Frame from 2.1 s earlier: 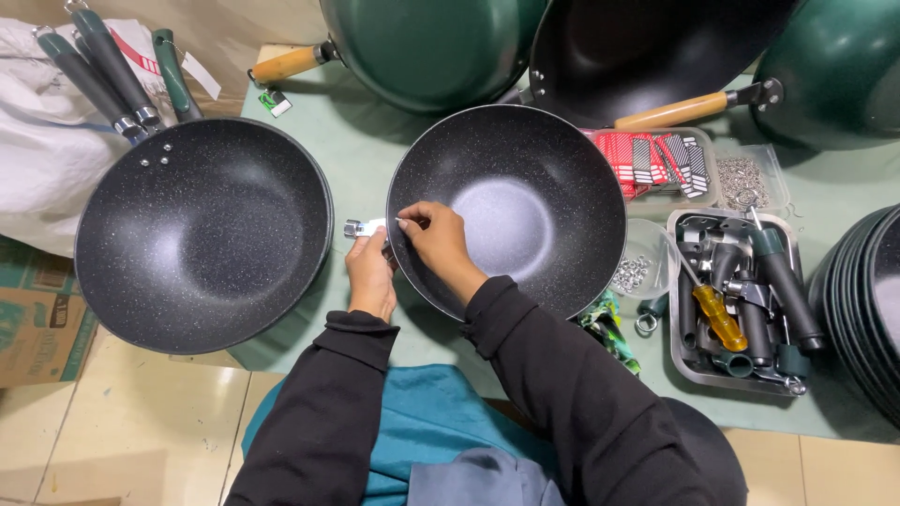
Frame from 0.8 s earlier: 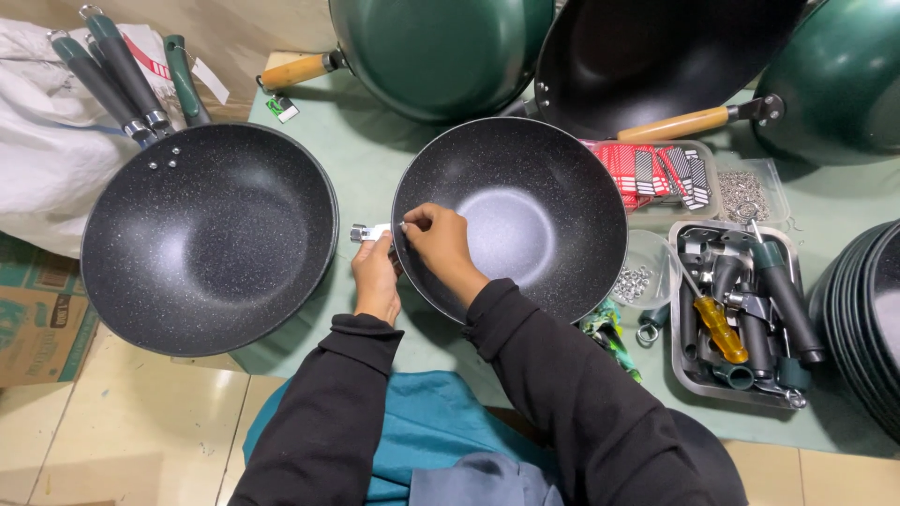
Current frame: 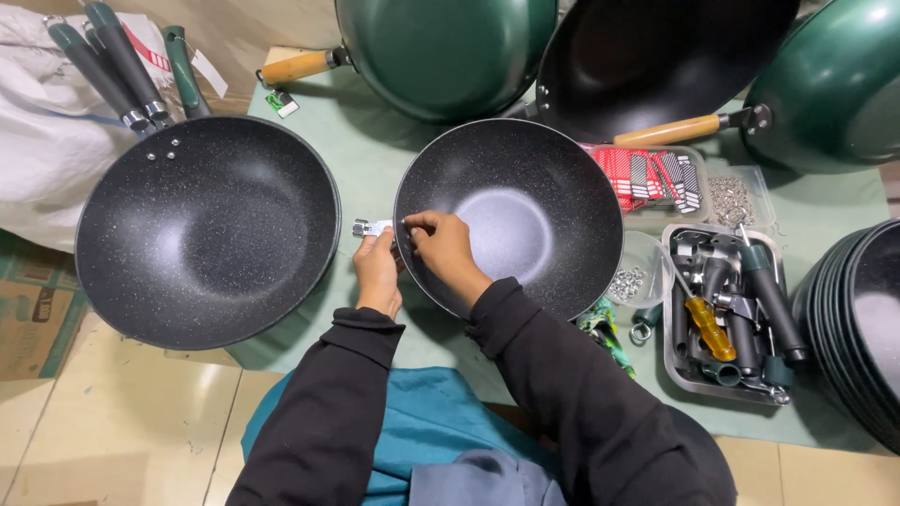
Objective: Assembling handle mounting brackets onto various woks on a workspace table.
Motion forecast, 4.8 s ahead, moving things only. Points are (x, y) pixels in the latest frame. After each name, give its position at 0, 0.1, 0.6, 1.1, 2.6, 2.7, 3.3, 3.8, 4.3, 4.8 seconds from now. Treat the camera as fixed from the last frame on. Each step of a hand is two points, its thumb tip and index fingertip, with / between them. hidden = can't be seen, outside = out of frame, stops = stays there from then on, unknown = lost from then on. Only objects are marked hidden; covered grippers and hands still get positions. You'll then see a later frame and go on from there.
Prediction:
right hand: (414, 230)/(405, 220) (418, 232)/(407, 222) (422, 244)/(410, 220) (425, 251)/(406, 227) (407, 225)/(403, 217) stops

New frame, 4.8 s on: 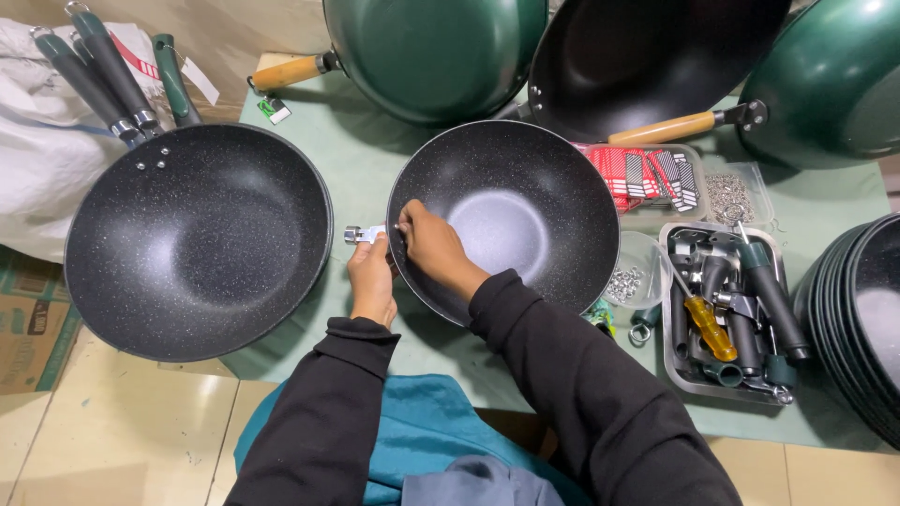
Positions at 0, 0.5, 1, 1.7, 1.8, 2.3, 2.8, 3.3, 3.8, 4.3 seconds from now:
left hand: (385, 232)/(391, 234) (384, 234)/(390, 238) (384, 234)/(390, 235) (384, 234)/(389, 235) (384, 235)/(390, 236) (384, 232)/(389, 236) (386, 233)/(391, 237) (379, 239)/(384, 240) (375, 249)/(381, 249) (379, 253)/(379, 253)
right hand: (404, 225)/(404, 227) (399, 226)/(403, 227) (401, 222)/(403, 224) (399, 224)/(402, 224) (399, 224)/(402, 225) (402, 225)/(405, 227) (399, 226)/(401, 225) (401, 243)/(397, 226) (392, 258)/(403, 221) (395, 254)/(402, 222)

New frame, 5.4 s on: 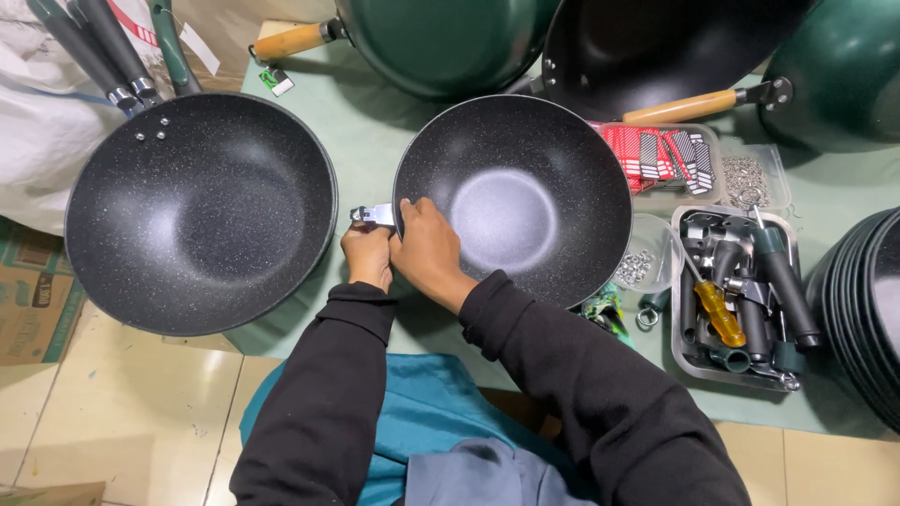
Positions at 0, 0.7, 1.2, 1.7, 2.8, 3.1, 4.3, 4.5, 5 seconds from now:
left hand: (393, 231)/(386, 217) (399, 227)/(390, 206) (402, 225)/(389, 199) stops
right hand: (398, 235)/(406, 205) (399, 232)/(407, 204) (398, 234)/(408, 204) (399, 235)/(408, 202) (408, 207)/(405, 202) stops

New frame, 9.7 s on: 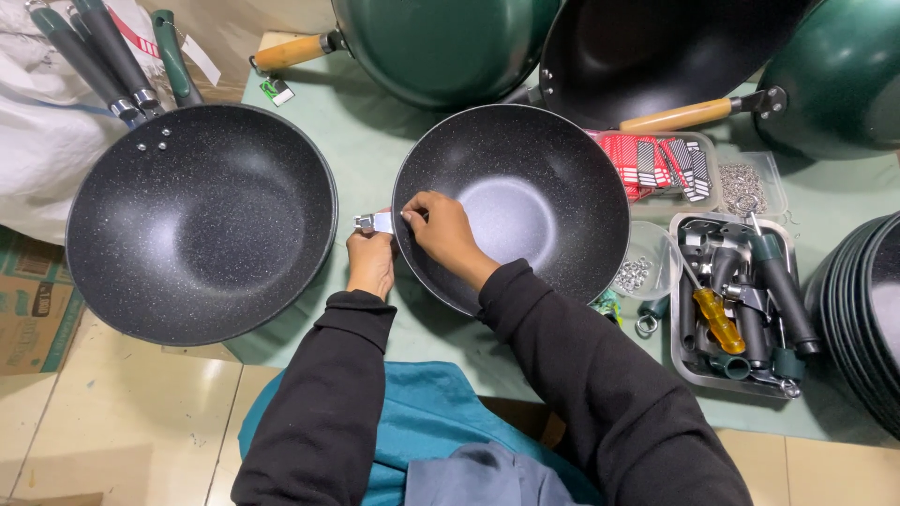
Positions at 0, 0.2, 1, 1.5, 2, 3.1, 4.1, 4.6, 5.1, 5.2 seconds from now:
left hand: (405, 231)/(393, 210) (403, 232)/(393, 211) (403, 235)/(391, 212) (403, 232)/(391, 210) (400, 233)/(392, 219) (400, 236)/(389, 218) (393, 235)/(389, 228) stops

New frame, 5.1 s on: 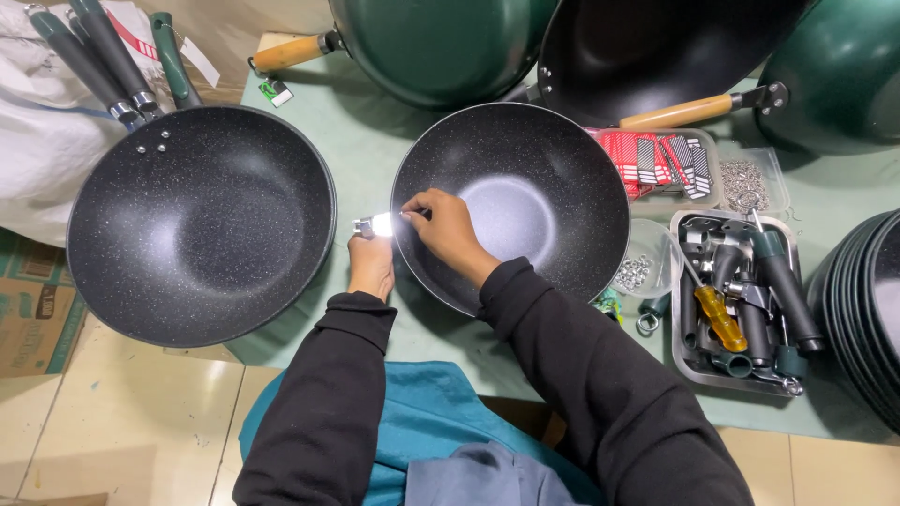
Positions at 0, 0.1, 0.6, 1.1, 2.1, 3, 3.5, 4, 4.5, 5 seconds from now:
black speckled wok with green exterior, no handle: (509, 211) (509, 211) (509, 211) (509, 211) (511, 210) (510, 213) (502, 213) (473, 207) (475, 186) (501, 208)
silver metal handle bracket: (373, 225) (372, 224) (371, 225) (373, 225) (376, 222) (377, 226) (384, 232) (374, 222) (538, 151) (633, 185)
left hand: (392, 238)/(389, 230) (391, 238)/(390, 231) (399, 231)/(391, 216) (405, 230)/(391, 214) (403, 225)/(395, 217) (404, 231)/(399, 211) (391, 210)/(394, 204) (376, 191)/(373, 182) (522, 116)/(516, 108) (615, 157)/(615, 150)
right hand: (406, 213)/(405, 211) (405, 214)/(406, 212) (406, 216)/(405, 214) (394, 232)/(402, 218) (400, 271)/(405, 216) (417, 261)/(406, 218) (424, 258)/(403, 210) (405, 247)/(385, 202) (515, 181)/(516, 143) (625, 193)/(613, 189)

